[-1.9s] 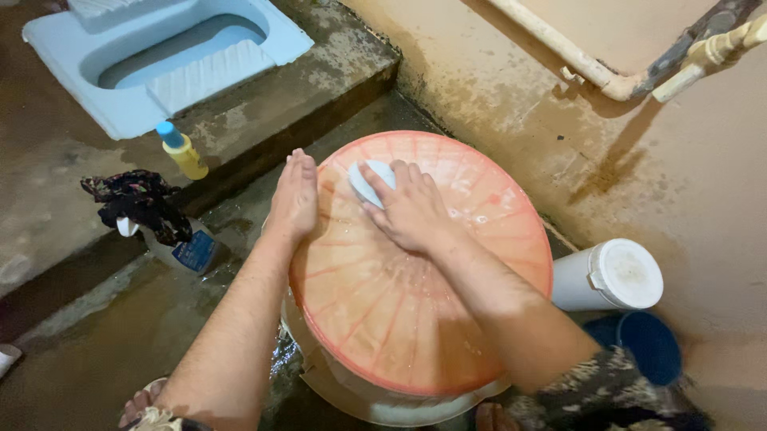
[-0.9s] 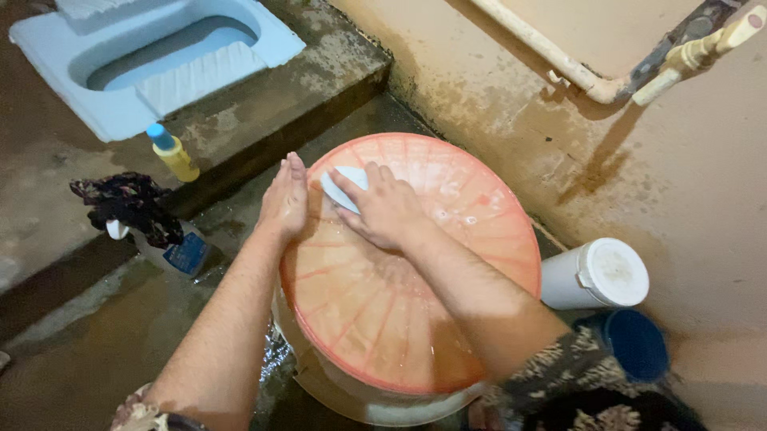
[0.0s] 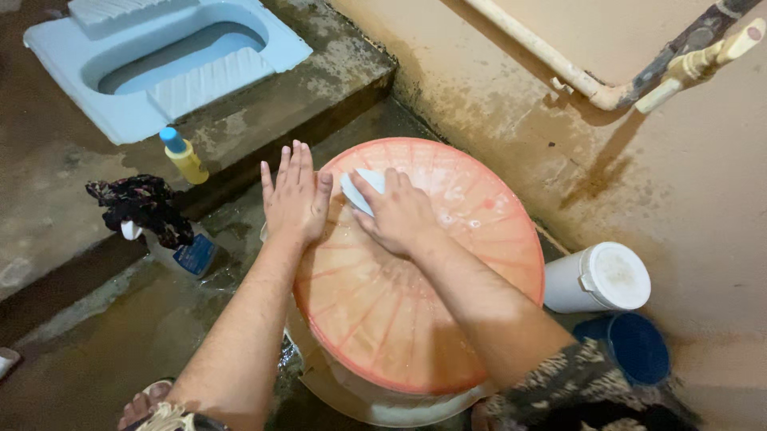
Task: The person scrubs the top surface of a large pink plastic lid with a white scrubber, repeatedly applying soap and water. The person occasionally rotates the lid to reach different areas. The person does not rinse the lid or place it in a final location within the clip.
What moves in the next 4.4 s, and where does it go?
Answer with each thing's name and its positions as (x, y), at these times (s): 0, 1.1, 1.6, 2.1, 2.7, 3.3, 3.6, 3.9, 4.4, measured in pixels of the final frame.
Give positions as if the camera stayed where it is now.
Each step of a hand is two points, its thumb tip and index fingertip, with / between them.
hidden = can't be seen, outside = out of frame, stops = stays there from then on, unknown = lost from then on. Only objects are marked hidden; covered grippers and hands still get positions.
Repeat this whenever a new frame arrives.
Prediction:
white oval scrub brush: (366, 192) (345, 171) (348, 170) (365, 177) (366, 186) (332, 148) (344, 167) (379, 203) (329, 149)
right hand: (357, 214)/(353, 173) (337, 195)/(334, 149) (339, 197)/(334, 146) (354, 200)/(348, 156) (356, 209)/(352, 165) (324, 173)/(316, 127) (343, 196)/(330, 149) (372, 227)/(363, 182) (325, 176)/(312, 128)

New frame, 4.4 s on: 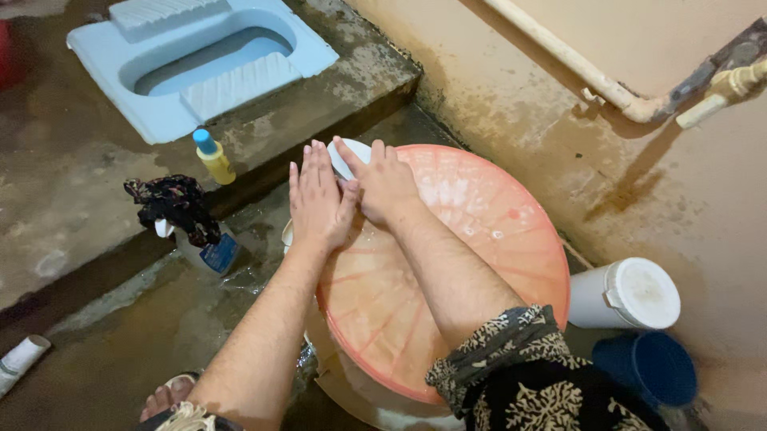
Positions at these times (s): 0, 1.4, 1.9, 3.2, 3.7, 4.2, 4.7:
large round pink plastic lid: (442, 273) (442, 273) (442, 273) (443, 285) (437, 288) (434, 280) (434, 260)
white oval scrub brush: (352, 159) (682, 259) (714, 310) (707, 316) stops
left hand: (356, 181)/(319, 146) (625, 252)/(596, 198) (663, 275)/(631, 222) (485, 232)/(470, 182) (327, 224)/(300, 217) (334, 247)/(312, 248) (327, 194)/(318, 199)
right hand: (347, 185)/(337, 138) (694, 249)/(656, 230) (697, 299)/(691, 294) (526, 208)/(540, 193) (516, 208)/(536, 202) (525, 205)/(538, 205) (542, 208)/(542, 214)

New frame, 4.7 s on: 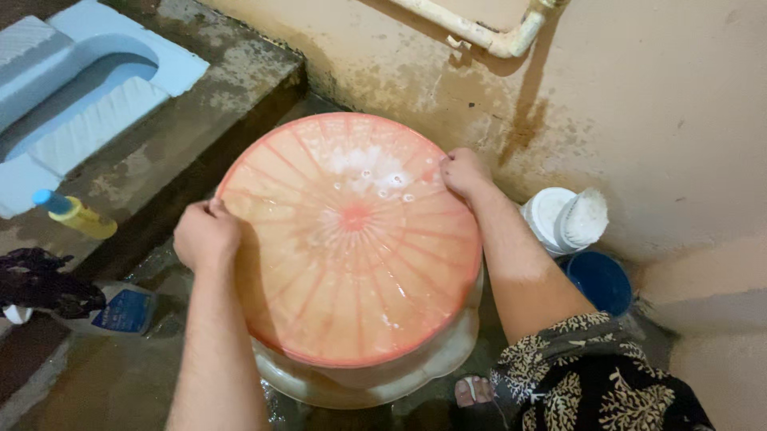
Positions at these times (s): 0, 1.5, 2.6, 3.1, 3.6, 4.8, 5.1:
large round pink plastic lid: (349, 237) (368, 260) (355, 259) stops
white oval scrub brush: (582, 218) (582, 218) (589, 205) (516, 148) (391, 194) (343, 255) (340, 202)
left hand: (215, 200)/(211, 208) (286, 149)/(282, 150) (374, 174)/(366, 145) (302, 183)/(296, 145) (271, 171)/(246, 164) (294, 186)/(249, 159) (294, 188)/(250, 162)
right hand: (440, 160)/(445, 166) (496, 238)/(496, 257) (554, 216)/(625, 204) (534, 132)/(509, 133) (402, 172)/(408, 183) (345, 280)/(341, 229) (341, 221)/(341, 179)

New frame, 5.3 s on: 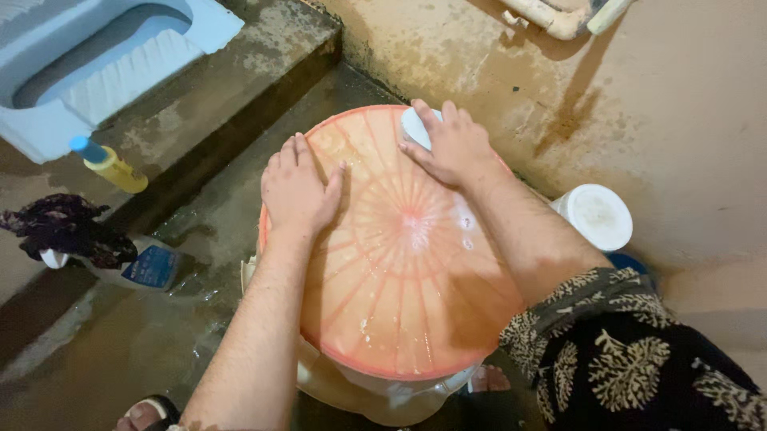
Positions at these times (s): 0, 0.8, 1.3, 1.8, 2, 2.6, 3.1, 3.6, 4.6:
white oval scrub brush: (423, 129) (425, 242) (470, 129) (444, 254) (438, 226) (431, 141) (430, 136) (429, 150) (424, 156)
left hand: (342, 164)/(294, 133) (372, 192)/(346, 152) (392, 201)/(388, 158) (393, 204)/(389, 161) (391, 200)/(387, 159) (392, 202)/(381, 160) stops
right hand: (403, 148)/(419, 103) (414, 266)/(412, 219) (447, 143)/(469, 102) (434, 277)/(431, 228) (429, 247)/(423, 199) (411, 155)/(429, 111) (412, 151)/(428, 109) (417, 169)/(428, 121) (417, 178)/(422, 138)

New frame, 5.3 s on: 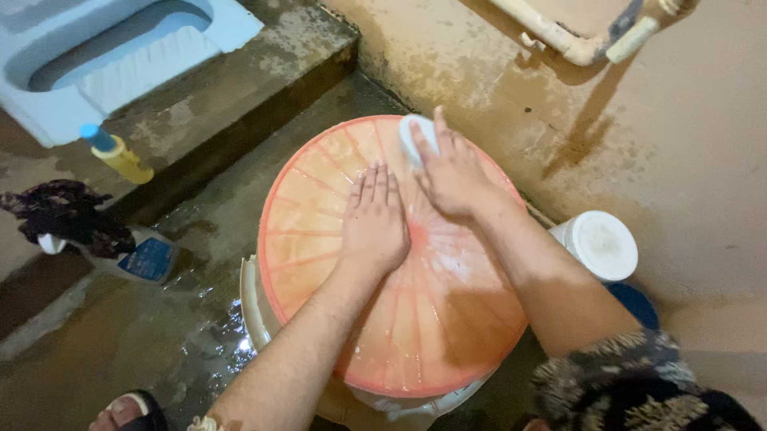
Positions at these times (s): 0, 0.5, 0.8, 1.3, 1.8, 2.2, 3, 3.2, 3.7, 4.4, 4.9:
white oval scrub brush: (419, 141) (407, 194) (377, 147) (373, 160) (353, 117) (373, 163) (359, 124) (372, 155) (355, 107) (381, 167) (360, 108)
left hand: (396, 208)/(385, 170) (328, 171)/(304, 134) (327, 174)/(302, 136) (327, 173)/(303, 133) (332, 174)/(305, 135) (335, 177)/(315, 136) stops
right hand: (416, 173)/(413, 122) (399, 223)/(392, 173) (366, 170)/(358, 123) (366, 189)/(358, 142) (341, 142)/(343, 96) (364, 190)/(367, 147) (348, 151)/(357, 106) (361, 182)/(370, 137) (343, 133)/(352, 87) (370, 194)/(377, 151) (349, 136)/(357, 91)

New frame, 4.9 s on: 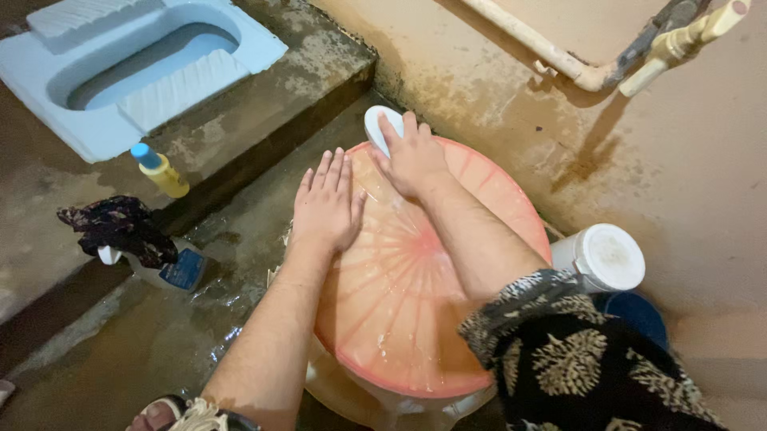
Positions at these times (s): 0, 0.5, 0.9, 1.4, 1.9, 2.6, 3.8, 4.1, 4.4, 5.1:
white oval scrub brush: (386, 131) (418, 210) (421, 123) (423, 234) (472, 145) (417, 197) (385, 159) (377, 137) (407, 177) (406, 142)
right hand: (375, 156)/(383, 115) (419, 234)/(410, 194) (410, 148)/(413, 104) (429, 263)/(416, 222) (455, 162)/(464, 117) (411, 216)/(402, 174) (375, 179)/(374, 136) (364, 154)/(369, 110) (395, 196)/(402, 152) (396, 160)/(401, 118)

